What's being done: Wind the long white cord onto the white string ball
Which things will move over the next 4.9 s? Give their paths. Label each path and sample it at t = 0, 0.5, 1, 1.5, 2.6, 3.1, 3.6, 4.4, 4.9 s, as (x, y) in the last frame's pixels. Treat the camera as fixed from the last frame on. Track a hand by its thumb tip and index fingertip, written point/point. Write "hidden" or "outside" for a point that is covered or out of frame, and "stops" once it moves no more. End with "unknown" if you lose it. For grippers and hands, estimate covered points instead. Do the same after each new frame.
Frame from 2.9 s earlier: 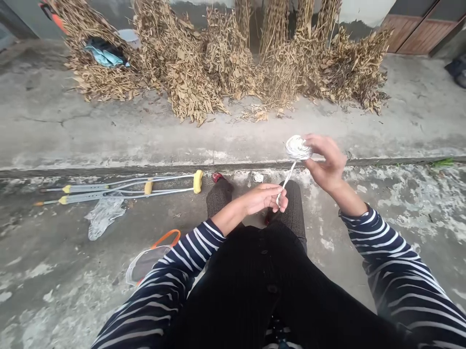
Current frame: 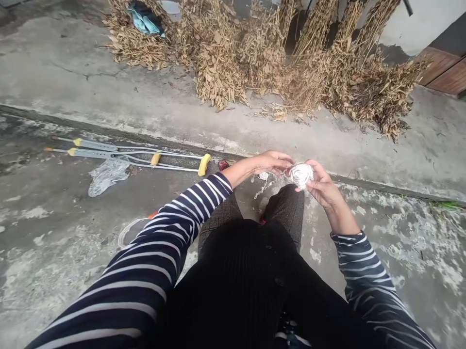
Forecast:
white string ball: (301, 175) (310, 176) (328, 154) (328, 143) hidden (349, 145) (347, 138) (354, 122) (331, 121)
long white cord: (275, 178) (283, 173) (293, 159) (292, 153) (313, 114) (307, 150) (317, 144) (303, 159) (276, 165)
left hand: (294, 166)/(295, 165) (304, 168)/(301, 170) (294, 165)/(290, 170) (290, 158)/(291, 161) (224, 104)/(224, 108) (321, 141)/(330, 130) (318, 146)/(314, 153) (294, 169)/(288, 178) (313, 138)/(316, 122)
right hand: (304, 181)/(304, 164) (314, 181)/(312, 164) (329, 163)/(328, 141) (327, 153)/(331, 129) unknown

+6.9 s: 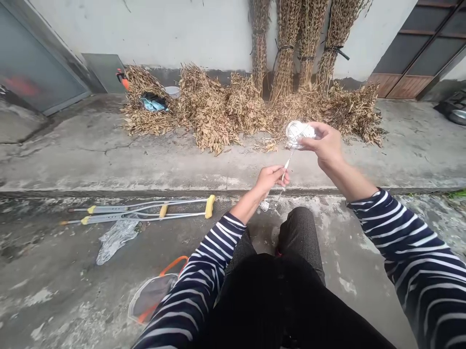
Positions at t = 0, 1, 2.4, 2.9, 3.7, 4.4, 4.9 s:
white string ball: (300, 134) (291, 160) (308, 163) (289, 202) (295, 187) (325, 163) (388, 126)
long white cord: (286, 167) (280, 191) (286, 188) (277, 167) (265, 214) (282, 187) (283, 164)
left hand: (289, 168)/(288, 173) (286, 167)/(286, 153) (282, 195)/(279, 202) (268, 140)/(273, 137) (290, 193)/(294, 181) (279, 198)/(275, 203) (258, 180)/(256, 183)
right hand: (296, 141)/(302, 128) (288, 168)/(294, 153) (301, 168)/(306, 158) (290, 210)/(284, 197) (300, 191)/(295, 178) (329, 173)/(321, 153) (390, 136)/(388, 131)

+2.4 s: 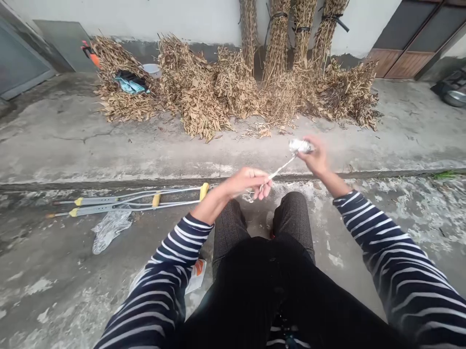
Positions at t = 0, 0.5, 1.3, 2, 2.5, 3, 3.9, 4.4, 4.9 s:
white string ball: (301, 146) (281, 187) (287, 171) (317, 145) (386, 101) (368, 108) (299, 145) (384, 97) (375, 106)
long white cord: (277, 172) (268, 151) (258, 199) (274, 172) (276, 148) (269, 145) (281, 159) (280, 155) (280, 155)
left hand: (273, 179)/(270, 187) (258, 122)/(263, 118) (282, 178)/(287, 165) (271, 183)/(268, 188) (250, 166)/(248, 168) (236, 160)/(240, 158) (280, 163)/(281, 166) (255, 176)/(255, 178) unknown
right hand: (294, 152)/(298, 142) (282, 194)/(277, 182) (292, 175)/(287, 162) (321, 156)/(314, 134) (387, 112)/(385, 107) (349, 131)/(346, 95) (301, 154)/(294, 137) (387, 112)/(394, 81) (371, 119)/(376, 97)

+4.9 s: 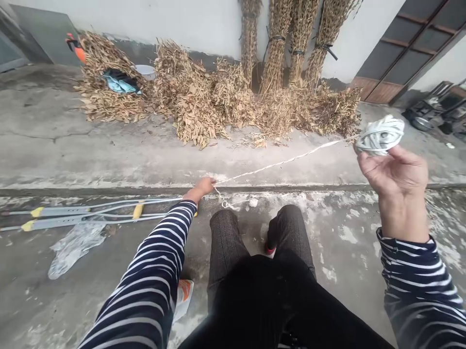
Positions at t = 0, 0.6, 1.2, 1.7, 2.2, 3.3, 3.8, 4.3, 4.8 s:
white string ball: (380, 135) (295, 159) (314, 140) (360, 141) (316, 152) (320, 165) (307, 155) (305, 149) (316, 137)
long white cord: (281, 170) (283, 170) (248, 171) (251, 168) (301, 161) (285, 184) (284, 184) (275, 174) (292, 173)
right hand: (377, 146)/(380, 127) (299, 165)/(294, 148) (319, 147)/(316, 123) (357, 146)/(357, 125) (323, 159)/(314, 146) (322, 174)/(318, 155) (307, 164)/(311, 146) (303, 158)/(310, 143) (314, 145)/(318, 135)

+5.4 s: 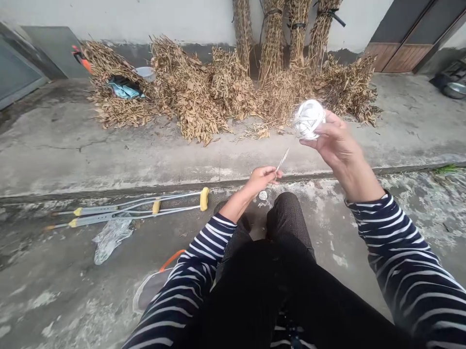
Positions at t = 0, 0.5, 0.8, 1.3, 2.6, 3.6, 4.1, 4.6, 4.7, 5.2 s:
white string ball: (309, 119) (312, 97) (316, 106) (289, 153) (290, 176) hidden hidden hidden (304, 125) (312, 119)
long white cord: (281, 162) (282, 156) (281, 159) (271, 173) (270, 180) (289, 146) (282, 134) (246, 151) (266, 144) (276, 156)
left hand: (280, 173)/(281, 174) (277, 170)/(276, 172) (276, 172)/(275, 177) (275, 169)/(274, 174) (275, 179)/(277, 175) (257, 176)/(257, 178) (241, 161)/(241, 162) (209, 154)/(215, 151) (255, 144)/(261, 136) (274, 168)/(275, 174)
right hand: (308, 132)/(308, 114) (313, 102)/(313, 93) (315, 114)/(318, 102) (288, 161)/(287, 150) (297, 177)/(290, 167) unknown

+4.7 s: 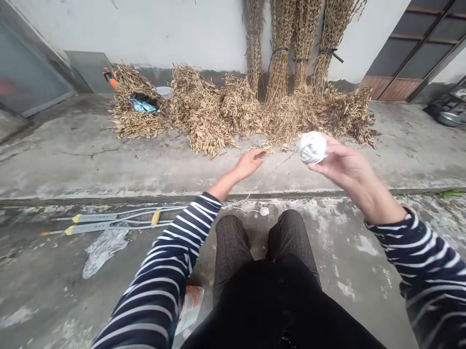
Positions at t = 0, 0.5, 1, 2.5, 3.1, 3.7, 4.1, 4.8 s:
white string ball: (312, 147) (319, 142) (403, 110) (318, 200) (308, 193) (298, 198) (306, 186) (317, 184)
long white cord: (273, 161) (283, 173) (266, 162) (278, 205) (269, 226) (271, 226) (285, 202) (282, 200)
left hand: (263, 160)/(269, 153) (281, 185)/(282, 191) (239, 181)/(237, 183) (280, 205)/(281, 211) (293, 198)/(295, 184) (286, 204)/(291, 203) (289, 204)/(288, 206) (291, 195)/(285, 200)
right hand: (316, 151)/(312, 133) (321, 148)/(319, 129) (400, 118)/(421, 97) (322, 206)/(313, 185) (313, 200)/(305, 183) (302, 208)/(299, 187) (310, 193)/(308, 176) (323, 195)/(321, 173)

